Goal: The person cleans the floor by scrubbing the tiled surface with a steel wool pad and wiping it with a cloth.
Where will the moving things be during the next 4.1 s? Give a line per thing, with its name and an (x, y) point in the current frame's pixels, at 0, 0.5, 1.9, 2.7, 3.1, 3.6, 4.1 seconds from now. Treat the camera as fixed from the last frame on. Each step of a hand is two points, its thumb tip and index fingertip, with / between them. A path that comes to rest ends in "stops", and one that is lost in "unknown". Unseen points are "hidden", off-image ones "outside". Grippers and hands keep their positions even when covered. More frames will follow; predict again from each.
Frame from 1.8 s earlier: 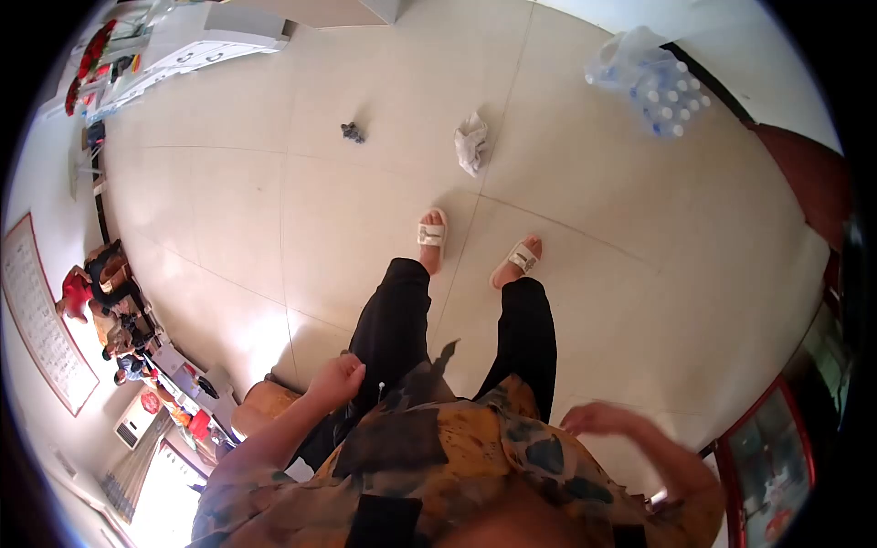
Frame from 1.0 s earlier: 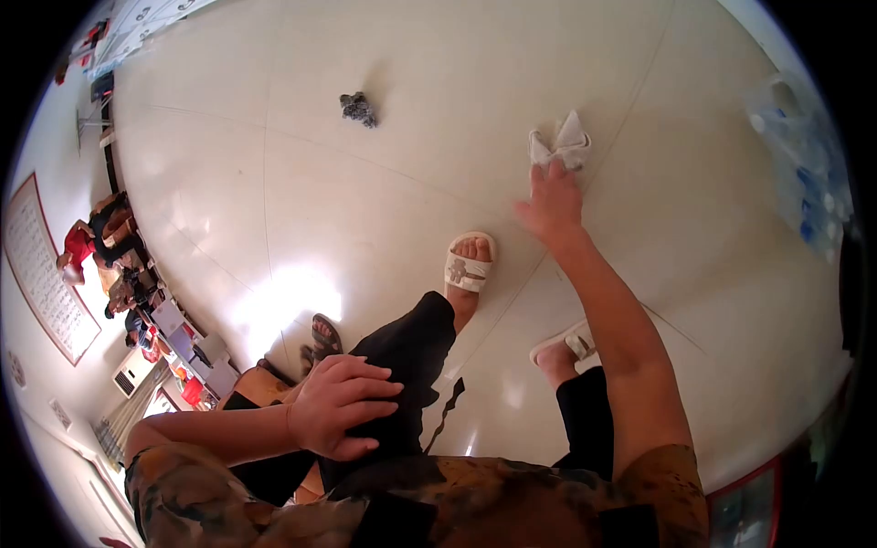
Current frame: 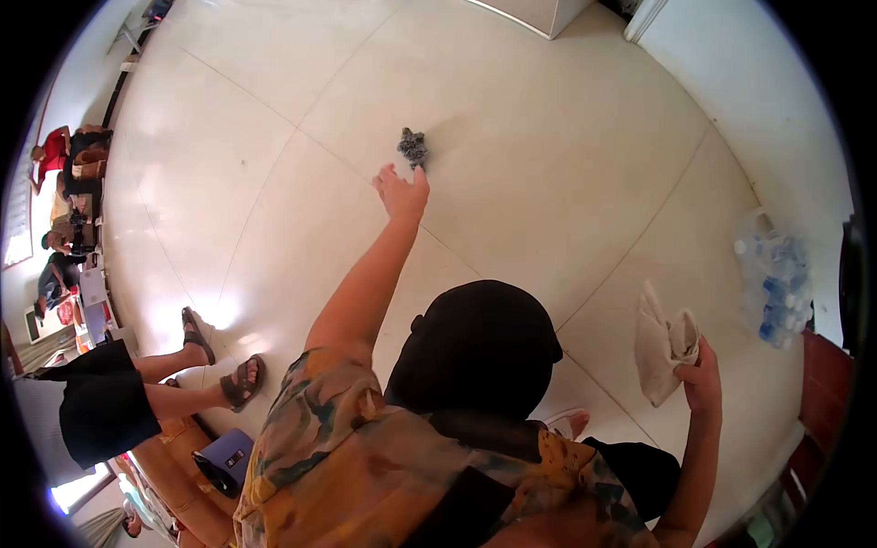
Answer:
white cleaning cloth: (663, 345) (684, 383) (578, 497) (661, 454) (650, 437) (592, 508) (599, 347)
gray steel wool pad: (412, 147) (431, 177) (605, 280) (601, 300) (598, 293) (600, 296) (595, 283)
left hand: (415, 169)/(393, 165) (435, 185)/(428, 165) (610, 300)/(619, 278) (603, 319)/(618, 294) (598, 313)/(615, 288) (603, 317)/(616, 290) (595, 304)/(611, 278)
right hand: (681, 371)/(679, 329) (699, 420)/(709, 387) (593, 500)/(592, 503) (661, 457)/(663, 461) (656, 446)/(663, 449) (596, 504)/(595, 515) (600, 394)/(607, 387)

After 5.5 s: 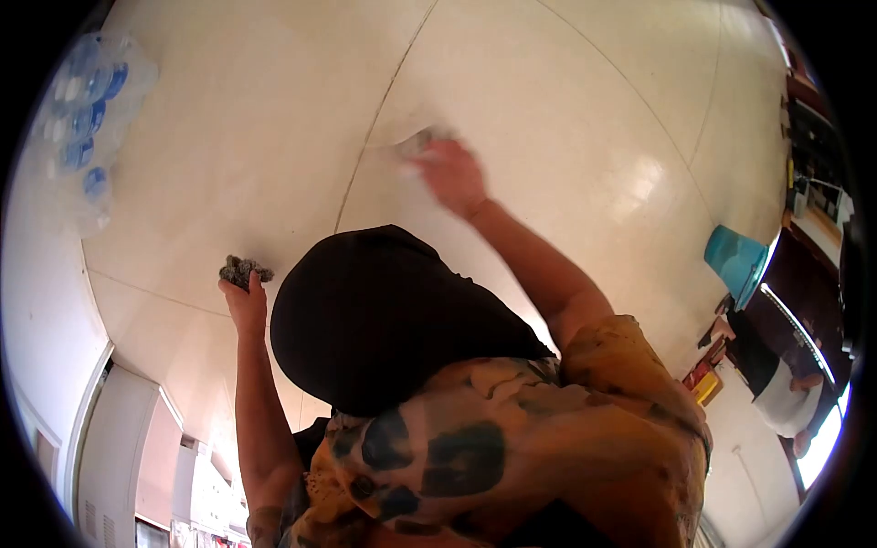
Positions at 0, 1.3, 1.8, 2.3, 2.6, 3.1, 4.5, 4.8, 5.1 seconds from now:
white cleaning cloth: (422, 147) (339, 126) (242, 93) (259, 361) (204, 186) (271, 301) (348, 241) (325, 356) (276, 364)
gray steel wool pad: (243, 271) (276, 452) (268, 473) (231, 475) (213, 421) (200, 375) stops
left hand: (251, 273)/(233, 279) (275, 454)/(281, 449) (269, 478)/(266, 462) (229, 480)/(231, 463) (211, 419)/(213, 418) (204, 371)/(195, 384) (206, 370)/(199, 383) (203, 373)/(191, 387) (204, 371)/(198, 382)
right hand: (425, 171)/(415, 161) (327, 140)/(324, 112) (240, 104)/(227, 81) (262, 361)/(258, 359) (195, 205)/(182, 186) (266, 300)/(245, 305) (343, 256)/(337, 235) (329, 365)/(323, 356) (242, 370)/(231, 356)

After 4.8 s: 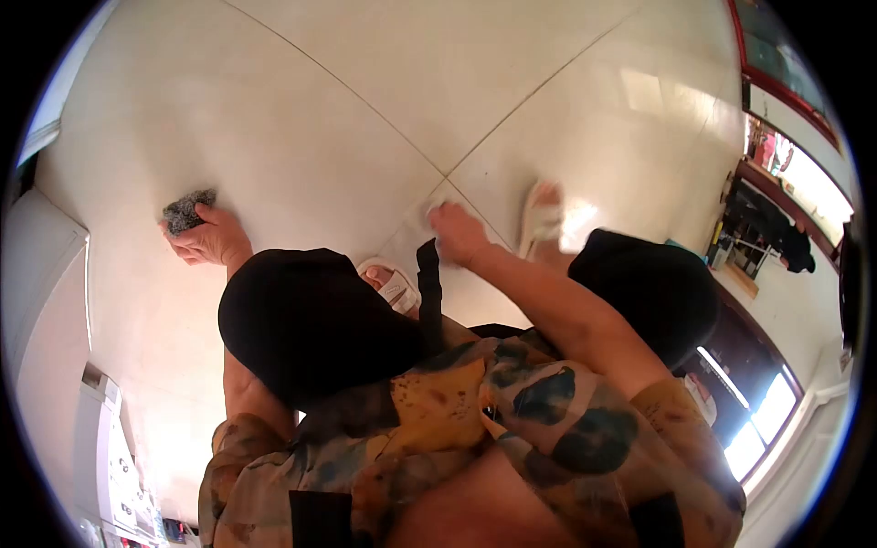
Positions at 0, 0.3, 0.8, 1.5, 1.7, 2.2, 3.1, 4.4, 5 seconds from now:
white cleaning cloth: (422, 222) (368, 207) stops
gray steel wool pad: (186, 211) (183, 211) (572, 60) (517, 73) (514, 51) (509, 66) (509, 69) (502, 148) (487, 156)
left hand: (200, 206)/(164, 227) (197, 210)/(170, 232) (567, 99)/(550, 63) (404, 421)/(386, 391) (403, 425)/(381, 394) (403, 423)/(382, 391) (409, 431)/(388, 400) (421, 427)/(399, 396) (413, 425)/(392, 392)
right hand: (447, 225)/(438, 214) (407, 154)/(390, 129) (585, 70)/(562, 35) (523, 70)/(524, 64) (520, 47)/(522, 44) (519, 61)/(517, 59) (519, 60)/(520, 58) (506, 145)/(502, 140) (493, 153)/(499, 151)

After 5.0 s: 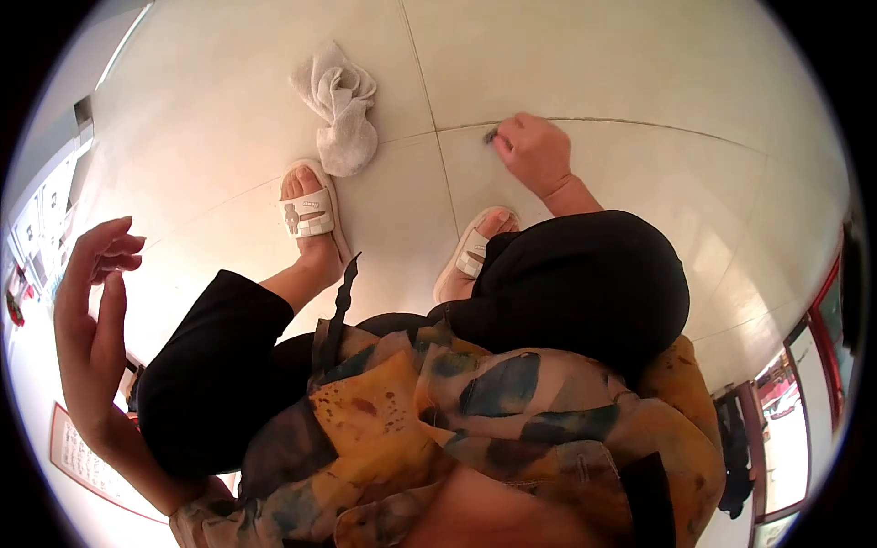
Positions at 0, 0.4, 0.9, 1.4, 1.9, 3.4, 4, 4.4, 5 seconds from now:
white cleaning cloth: (338, 107) (338, 107) (338, 107) (397, 93) (702, 211) (636, 300) (603, 181) stops
gray steel wool pad: (493, 136) (425, 169) (418, 227) hidden hidden (470, 112) (620, 224) (665, 205) (711, 236)
left hand: (115, 270)/(124, 222) (120, 288)/(126, 243) (304, 179)/(281, 124) (357, 111)/(347, 94) (421, 166)/(424, 143) (480, 119)/(481, 109) (616, 231)/(615, 203) (476, 92)/(471, 86) (142, 160)/(148, 163)
right hand: (502, 138)/(510, 139) (430, 172)/(434, 171) (437, 241)/(419, 224) (398, 144)/(386, 116) (679, 218)/(693, 209) (617, 307)/(632, 312) (609, 242)/(638, 229) (663, 223)/(665, 215) (704, 244)/(704, 244)

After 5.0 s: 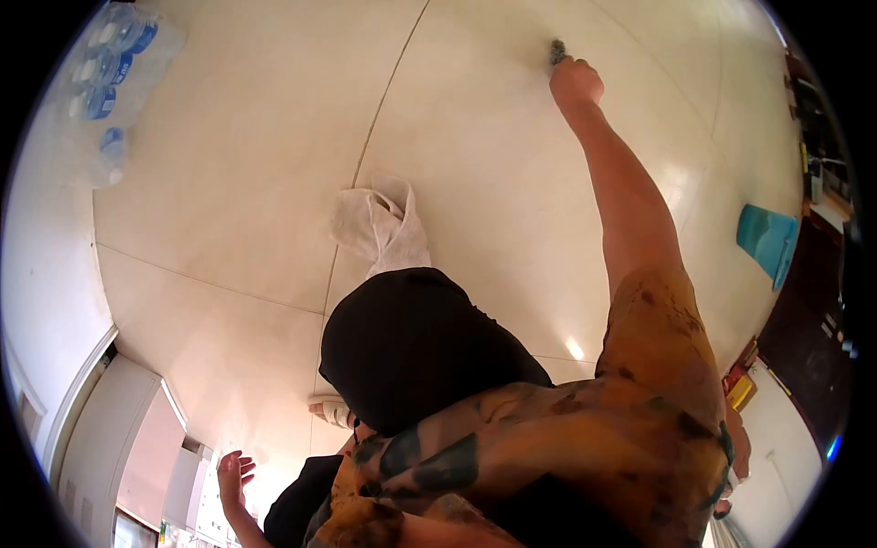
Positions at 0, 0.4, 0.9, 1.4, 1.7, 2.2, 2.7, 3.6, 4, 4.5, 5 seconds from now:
white cleaning cloth: (384, 225) (384, 225) (384, 225) (384, 225) (384, 225) (384, 225) (521, 60) (543, 11) (586, 162) (385, 187) (385, 187)
gray steel wool pad: (558, 55) (510, 65) (614, 188) (599, 230) (549, 220) (286, 316) (232, 357) (194, 438) (245, 485) (307, 277) (558, 4)
left hand: (234, 455)/(240, 452) (223, 447)/(227, 441) (223, 437)/(228, 429) (206, 413)/(210, 406) (220, 411)/(219, 399) (275, 305)/(274, 294) (221, 352)/(217, 341) (180, 431)/(175, 423) (231, 481)/(230, 478) (295, 269)/(295, 253) (315, 295)/(324, 287)
right hand: (564, 70)/(567, 69) (523, 84)/(525, 78) (608, 195)/(612, 203) (593, 241)/(608, 233) (550, 238)/(561, 215) (359, 304)/(336, 271) (487, 83)/(491, 61) (541, 27)/(551, 11) (587, 181)/(598, 164) (355, 286)/(329, 260) (562, 13)/(570, 6)

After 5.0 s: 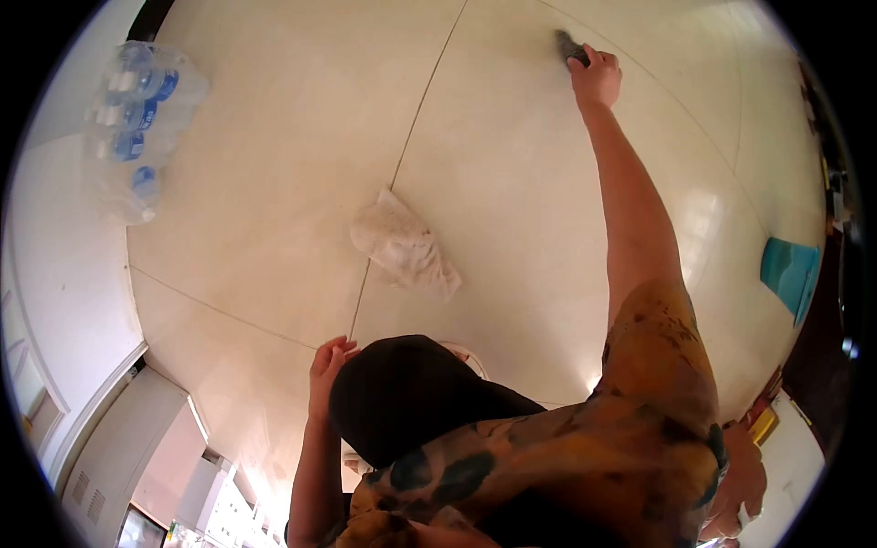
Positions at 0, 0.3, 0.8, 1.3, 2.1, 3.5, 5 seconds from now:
white cleaning cloth: (403, 242) (403, 242) (403, 242) (403, 242) (546, 42) (232, 207) (291, 292)
gray steel wool pad: (571, 49) (570, 36) (557, 48) (383, 224) (289, 376) (339, 518) (285, 444)
left hand: (336, 347)/(345, 339) (323, 360)/(334, 354) (325, 362)/(336, 356) (338, 338)/(351, 326) (280, 378)/(281, 370) (337, 521)/(335, 517) (281, 445)/(285, 443)
right hand: (575, 60)/(583, 51) (575, 46)/(581, 46) (566, 53)/(571, 55) (406, 233)/(406, 226) (517, 69)/(531, 49) (221, 224)/(207, 218) (300, 329)/(276, 314)

